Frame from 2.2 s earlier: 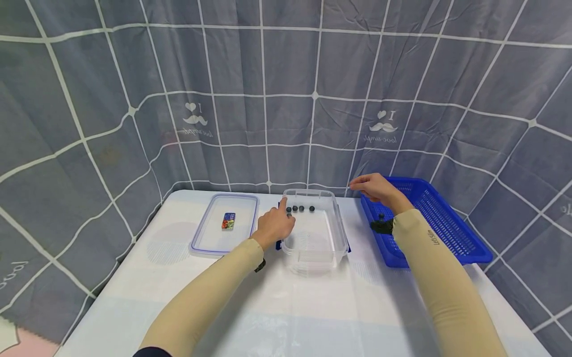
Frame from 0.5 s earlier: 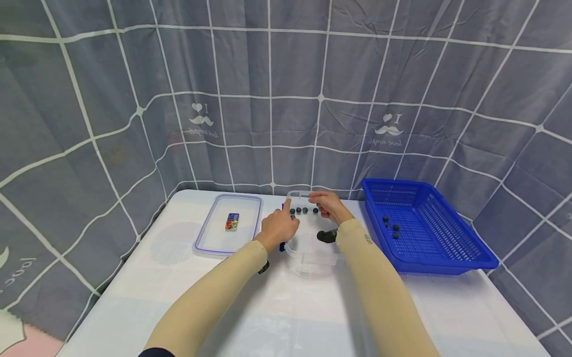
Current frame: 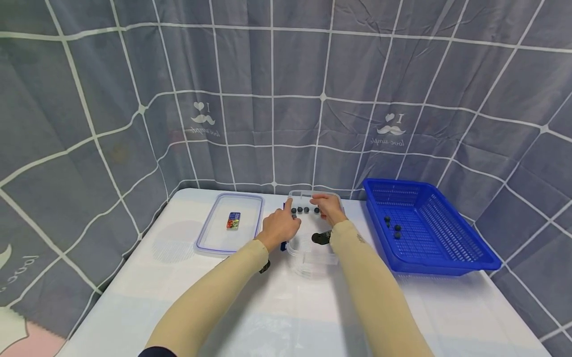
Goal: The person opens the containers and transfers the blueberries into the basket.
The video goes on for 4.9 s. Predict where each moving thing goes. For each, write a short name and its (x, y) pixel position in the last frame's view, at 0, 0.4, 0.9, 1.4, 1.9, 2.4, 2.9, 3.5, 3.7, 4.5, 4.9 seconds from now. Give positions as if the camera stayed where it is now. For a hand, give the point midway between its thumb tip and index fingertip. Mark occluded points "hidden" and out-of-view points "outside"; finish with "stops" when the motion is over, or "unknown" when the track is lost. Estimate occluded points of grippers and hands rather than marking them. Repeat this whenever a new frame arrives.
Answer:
blueberry: (316, 210) hidden hidden hidden (314, 212) (313, 212) (313, 212) (313, 201) (314, 196) (348, 182) (373, 187)
right hand: (309, 198) (309, 207) (312, 209) (315, 211) (312, 212) (311, 214) (311, 213) (309, 202) (310, 196) (347, 182) (372, 187)

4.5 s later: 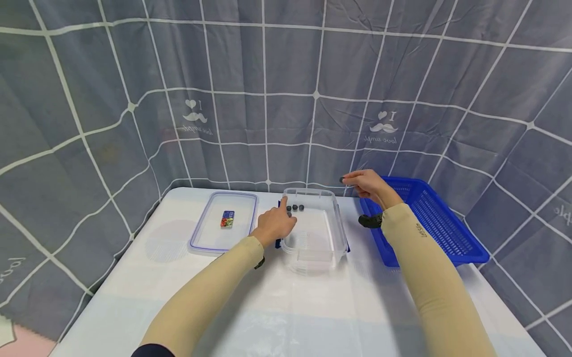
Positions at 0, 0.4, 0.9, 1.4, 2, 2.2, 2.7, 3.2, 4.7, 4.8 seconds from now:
blueberry: (341, 179) (366, 185) (381, 201) (388, 216) hidden hidden hidden hidden hidden hidden
right hand: (341, 180) (365, 185) (381, 202) (385, 219) (377, 208) (370, 198) (344, 188) (312, 194) (288, 214) (288, 214)

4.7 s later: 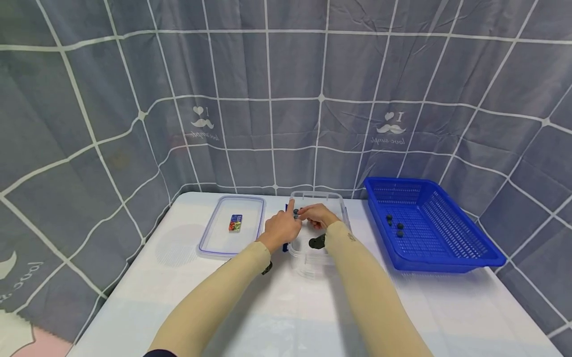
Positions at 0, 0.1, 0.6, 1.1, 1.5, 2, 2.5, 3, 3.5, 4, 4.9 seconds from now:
blueberry: (296, 216) (296, 216) (297, 217) (297, 217) (297, 216) (300, 210) (309, 202) (329, 194) (352, 192) (373, 197) (392, 219)
right hand: (295, 217) (295, 217) (296, 218) (295, 218) (295, 218) (298, 210) (308, 201) (328, 194) (352, 191) (373, 197) (392, 220)

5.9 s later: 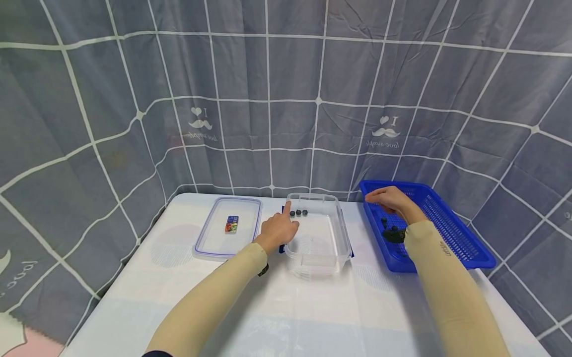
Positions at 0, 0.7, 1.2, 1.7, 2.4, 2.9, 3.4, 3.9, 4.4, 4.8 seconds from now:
right hand: (364, 199) (330, 198) (311, 201) (300, 204) (301, 212) (302, 213) (301, 214) (302, 215) (303, 215) (304, 207)

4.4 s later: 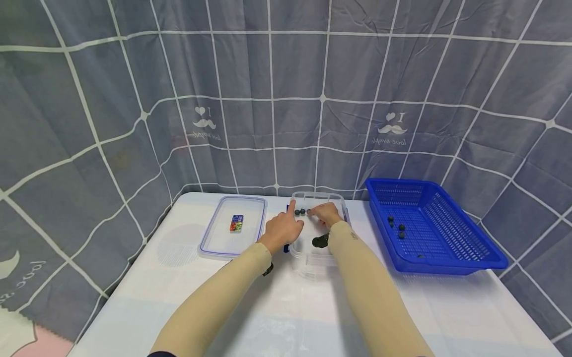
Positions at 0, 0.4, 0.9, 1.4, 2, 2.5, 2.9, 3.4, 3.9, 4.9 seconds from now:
blueberry: (309, 212) (310, 206) (314, 192) (335, 187) (369, 192) (393, 212) hidden hidden hidden hidden
right hand: (308, 214) (309, 206) (313, 192) (333, 185) (370, 193) (400, 214) (404, 216) (372, 197) (341, 189) (302, 204)

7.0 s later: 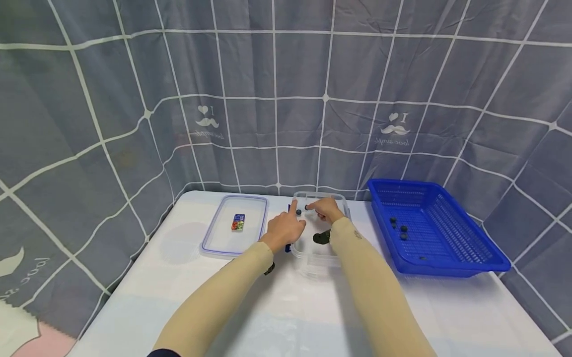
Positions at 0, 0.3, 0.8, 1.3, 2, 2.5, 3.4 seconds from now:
blueberry: (307, 207) (311, 201) (329, 194) (358, 193) (397, 214) (403, 227) hidden
right hand: (307, 209) (310, 202) (326, 193) (358, 195) (405, 214) (408, 225) (357, 190)

